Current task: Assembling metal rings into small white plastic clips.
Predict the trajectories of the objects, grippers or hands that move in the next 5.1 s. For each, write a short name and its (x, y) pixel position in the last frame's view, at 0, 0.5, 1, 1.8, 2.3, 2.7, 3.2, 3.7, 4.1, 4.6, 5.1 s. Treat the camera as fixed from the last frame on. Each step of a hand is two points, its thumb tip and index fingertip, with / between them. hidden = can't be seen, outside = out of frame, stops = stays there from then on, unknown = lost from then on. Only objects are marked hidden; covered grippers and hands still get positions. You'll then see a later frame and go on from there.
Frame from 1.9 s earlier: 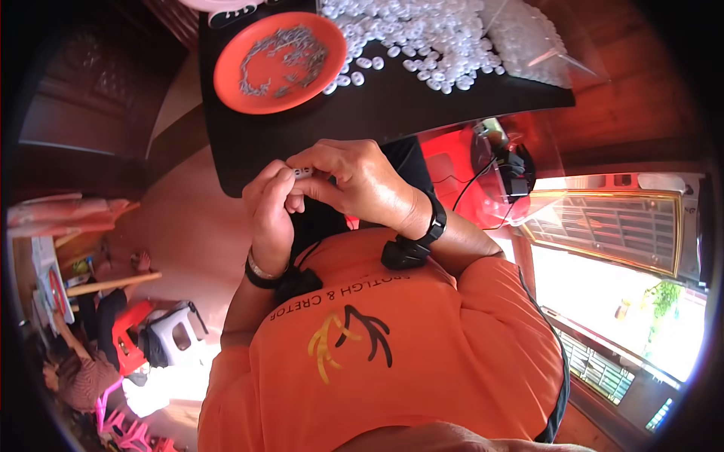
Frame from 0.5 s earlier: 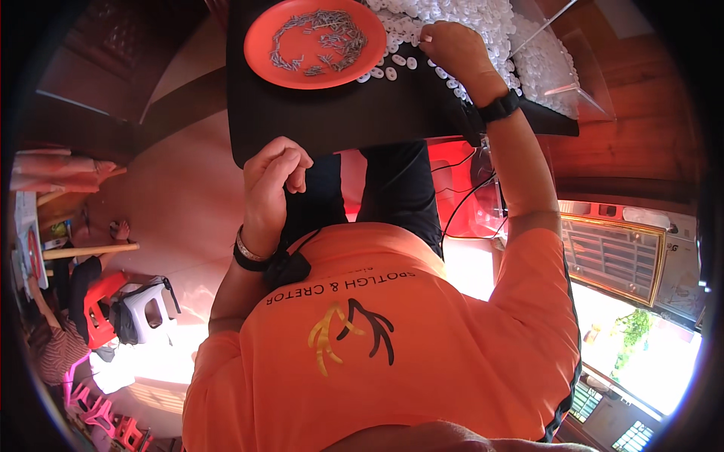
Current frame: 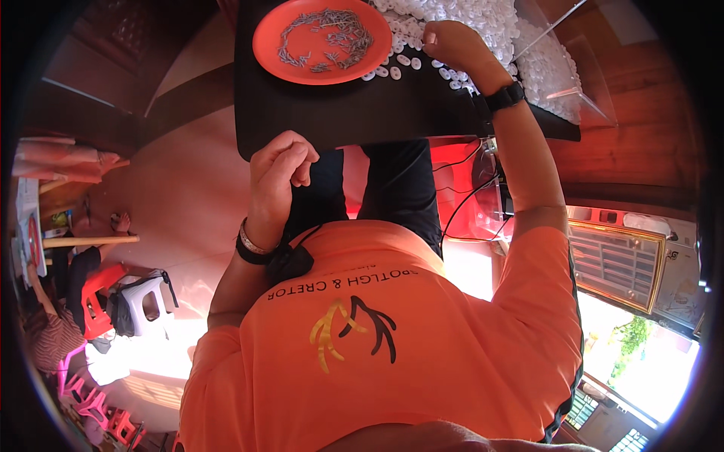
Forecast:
white plastic clip half: (431, 38) (379, 73) (323, 130) (307, 118) (308, 118) (308, 118) (306, 115) (308, 112) (304, 116) (331, 138) (333, 145)
left hand: (299, 145)/(311, 160) (327, 142)/(341, 152) (313, 126)/(329, 143) (304, 120)/(308, 133) (303, 119)/(307, 134) (304, 119)/(308, 133) (306, 117)/(306, 129) (303, 112)/(309, 125) (300, 117)/(306, 129) (327, 139)/(328, 153) (331, 146)/(329, 160)
right hand: (431, 37)/(429, 40) (388, 72)/(382, 65) (335, 131)/(335, 128) (318, 53)/(309, 51) (329, 47)/(325, 43) (328, 43)/(325, 41) (314, 52)/(313, 50) (317, 50)/(325, 47) (332, 53)/(340, 39) (344, 123)/(338, 128) (340, 136)/(338, 140)

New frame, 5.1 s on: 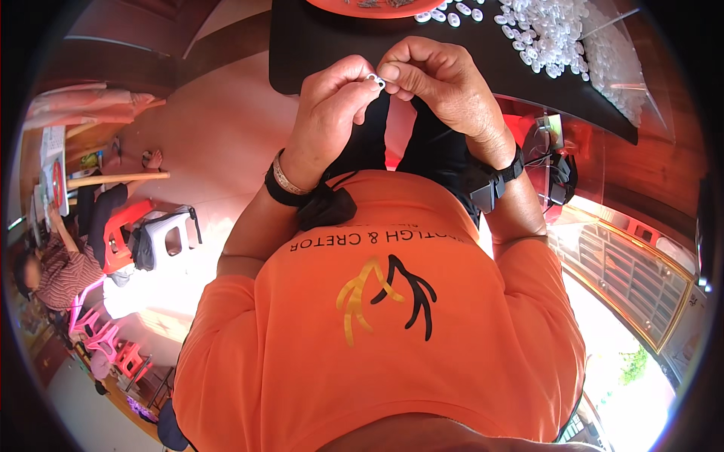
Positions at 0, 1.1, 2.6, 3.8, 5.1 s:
right hand: (384, 71)/(382, 77) (378, 74)/(384, 80) (396, 65)/(391, 59) (398, 69)/(394, 62) (376, 101)/(388, 77)

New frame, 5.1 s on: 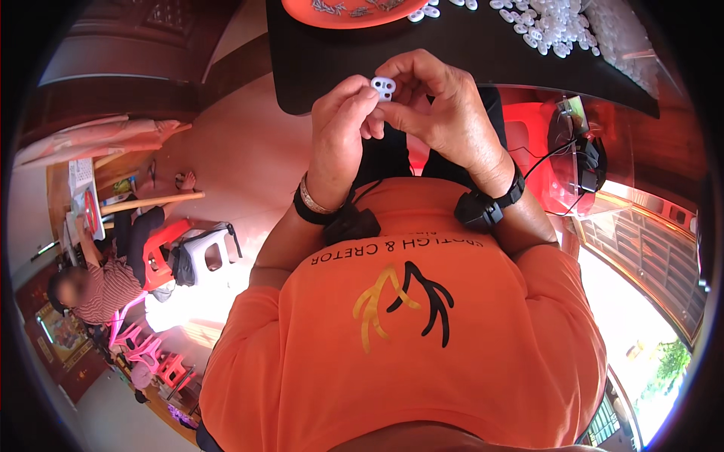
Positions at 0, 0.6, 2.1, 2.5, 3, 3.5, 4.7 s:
right hand: (382, 109)/(389, 84) (370, 119)/(378, 87) (377, 113)/(374, 74) (380, 106)/(376, 73) (383, 111)/(377, 88) unknown

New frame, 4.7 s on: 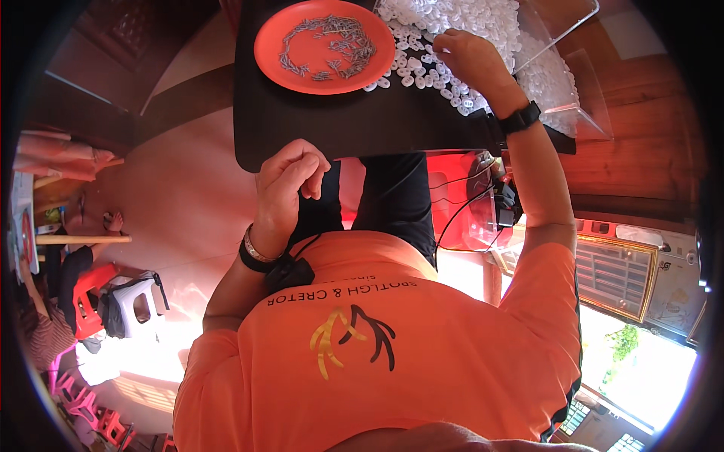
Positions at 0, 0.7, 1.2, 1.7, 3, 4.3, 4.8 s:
white plastic clip half: hidden (348, 97) (327, 119) (327, 119) (318, 117) (320, 116) (323, 117)
left hand: (310, 156)/(324, 171) (336, 114)/(340, 126) (329, 125)/(329, 137) (322, 121)/(321, 134) (314, 119)/(316, 133) (318, 117)/(316, 133) (322, 119)/(316, 136)
right hand: (441, 52)/(441, 49) (361, 100)/(353, 95) (344, 111)/(346, 103) (333, 50)/(340, 51) (330, 92)/(328, 104) (329, 100)/(324, 105) (329, 106)/(328, 112)

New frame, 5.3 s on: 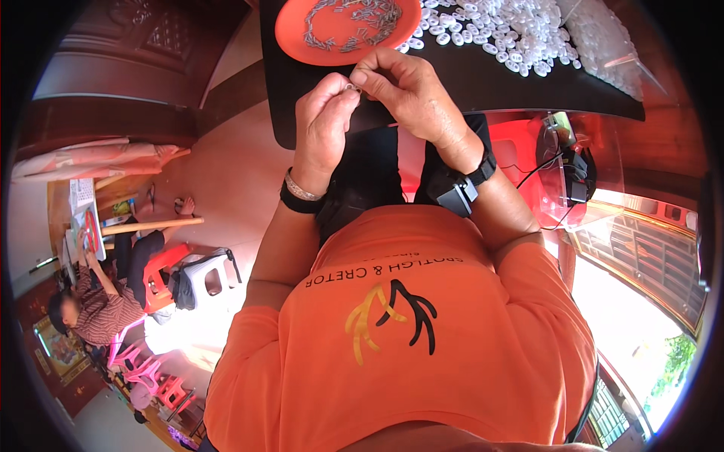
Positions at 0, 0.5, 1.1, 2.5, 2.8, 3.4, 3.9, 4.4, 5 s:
white plastic clip half: (352, 88) (352, 94) (349, 95) (338, 94) (332, 93) (325, 93) (333, 90) (347, 88) (349, 89)
small metal pin: (355, 84) (355, 86) (351, 87) (339, 86) (333, 86) (327, 85) (335, 82) (350, 81) (351, 82)
white plastic clip half: hidden hidden hidden (399, 13) (344, 79) (338, 94) (349, 74) stops
left hand: (351, 91)/(350, 107) (348, 95)/(348, 112) (345, 96)/(347, 110) (336, 96)/(344, 108) (327, 96)/(339, 102) (316, 96)/(329, 104) (327, 92)/(336, 103) (345, 88)/(344, 105) (344, 89)/(342, 110)
right hand: (359, 77)/(362, 79) (451, 33)/(448, 27) (435, 9)/(439, 11) (411, 17)/(405, 12) (356, 77)/(347, 67) (350, 98)/(334, 84) (358, 71)/(347, 65) (364, 66)/(351, 61) (365, 68)/(353, 64)

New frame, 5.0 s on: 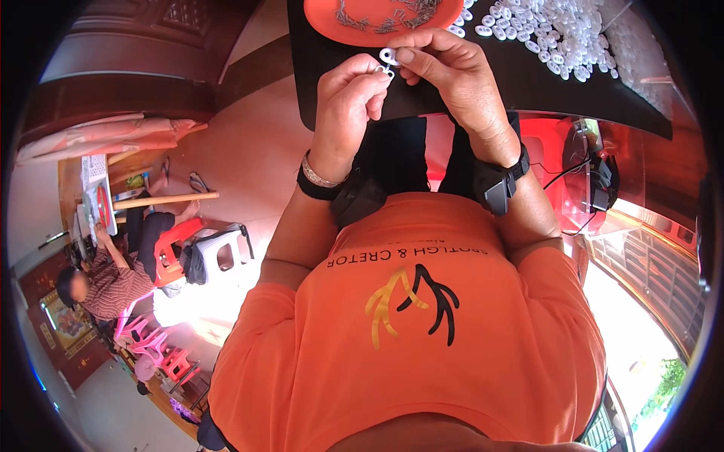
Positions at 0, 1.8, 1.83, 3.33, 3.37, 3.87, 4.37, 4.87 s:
white plastic clip half: (386, 72) (385, 79) (385, 79) (390, 83) (389, 83) (399, 84) (401, 87) (393, 83)
white plastic clip half: (389, 56) (388, 69) (388, 69) (392, 79) (392, 79) (401, 80) (403, 83) (395, 77)
left hand: (380, 72)/(377, 94) (373, 63)/(384, 79) (373, 63)/(384, 81) (374, 71)/(379, 90) (374, 71)/(380, 89) (383, 74)/(388, 89) (385, 76)/(385, 91) (377, 74)/(382, 89)
right hand: (404, 52)/(391, 47) (376, 92)/(382, 66) (376, 92)/(383, 66) (385, 90)/(386, 77) (386, 90)/(386, 75) (395, 93)/(394, 76) (394, 93)/(394, 78) (391, 91)/(397, 72)

